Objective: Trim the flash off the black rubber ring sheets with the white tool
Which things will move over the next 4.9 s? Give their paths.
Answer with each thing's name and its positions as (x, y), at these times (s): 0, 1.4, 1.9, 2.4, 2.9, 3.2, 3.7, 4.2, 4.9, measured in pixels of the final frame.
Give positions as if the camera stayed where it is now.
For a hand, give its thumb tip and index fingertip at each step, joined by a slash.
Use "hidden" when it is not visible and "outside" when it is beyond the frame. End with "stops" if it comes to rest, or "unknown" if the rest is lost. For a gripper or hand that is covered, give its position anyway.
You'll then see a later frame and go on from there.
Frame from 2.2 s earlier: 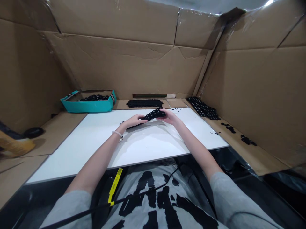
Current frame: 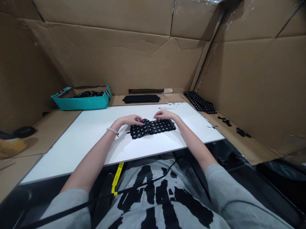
black rubber ring sheet: (152, 127) (146, 128) stops
left hand: (144, 125)/(142, 125) (143, 122)/(144, 122) (144, 122)/(144, 122) (145, 120)/(145, 122) (133, 112)/(133, 113) (128, 108)/(126, 111) (92, 93)/(103, 92) (140, 119)/(140, 120) (140, 121)/(139, 122)
right hand: (155, 118)/(155, 119) (149, 121)/(146, 122) (149, 119)/(146, 120) (148, 120)/(147, 122) (147, 121)/(147, 122) (148, 121)/(147, 122) stops

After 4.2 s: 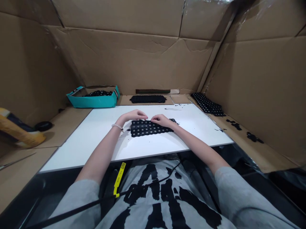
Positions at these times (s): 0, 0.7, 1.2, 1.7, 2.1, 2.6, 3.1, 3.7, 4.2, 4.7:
black rubber ring sheet: (152, 128) (152, 128) (152, 128) (153, 128) (143, 126) (134, 123) (102, 124) (97, 124) stops
black rubber ring sheet: hidden hidden hidden hidden (156, 130) (153, 130) (154, 128) (150, 126) (139, 124) (141, 122)
left hand: (146, 119)/(147, 120) (146, 120)/(145, 122) (136, 107)/(134, 111) (143, 125)/(144, 124) (131, 122)/(133, 121) (119, 118)/(120, 116) (130, 121)/(129, 117) (135, 125)/(134, 122) (131, 114)/(132, 112) (160, 116)/(160, 115)
right hand: (152, 121)/(151, 123) (152, 121)/(151, 124) (152, 121)/(151, 124) (154, 121)/(152, 122) (161, 121)/(159, 120) (160, 118)/(156, 118) (167, 119)/(166, 120) (170, 121)/(167, 118) (158, 120)/(156, 117) (161, 119)/(159, 116)

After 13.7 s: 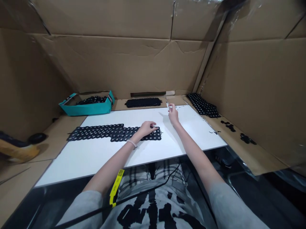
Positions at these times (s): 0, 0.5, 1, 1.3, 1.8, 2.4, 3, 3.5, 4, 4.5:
white pen-shaped trimming tool: (169, 107) (170, 106) (188, 109) (189, 107) (189, 107) (187, 107) (187, 107) (188, 107) (190, 104) (170, 117)
right hand: (170, 109)/(168, 106) (166, 111)/(169, 105) (183, 106)/(183, 107) (185, 104)/(184, 105) (185, 105)/(184, 106) (183, 106)/(183, 107) (184, 106)/(183, 106) (184, 106)/(183, 107) (185, 99)/(184, 101) (159, 122)/(160, 123)

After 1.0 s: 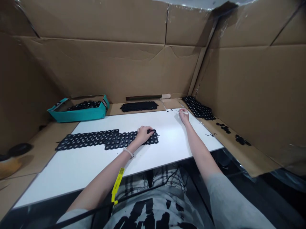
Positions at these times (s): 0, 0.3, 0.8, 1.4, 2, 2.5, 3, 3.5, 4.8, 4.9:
white pen-shaped trimming tool: (184, 113) (185, 111) (186, 111) (184, 111) (183, 111) (184, 111) (186, 107) (167, 121) stops
right hand: (179, 110)/(180, 110) (182, 107)/(181, 108) (181, 109)/(181, 109) (180, 110)/(179, 110) (180, 109)/(180, 110) (180, 110)/(180, 110) (181, 102)/(180, 105) (156, 127)/(157, 127) stops

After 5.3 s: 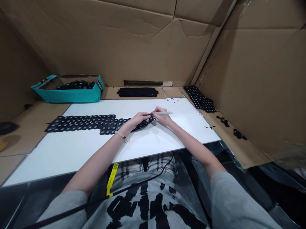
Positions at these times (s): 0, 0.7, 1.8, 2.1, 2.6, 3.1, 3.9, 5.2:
black rubber ring sheet: (128, 126) (128, 126) (130, 126) (133, 126) (133, 127) (133, 126) (133, 127) (139, 127)
left hand: (152, 117)/(151, 118) (153, 120)/(149, 121) (149, 119)/(146, 118) (150, 119)/(148, 120) (149, 119)/(148, 120) (149, 121)/(149, 120) (151, 122)/(147, 123) (151, 119)/(149, 119)

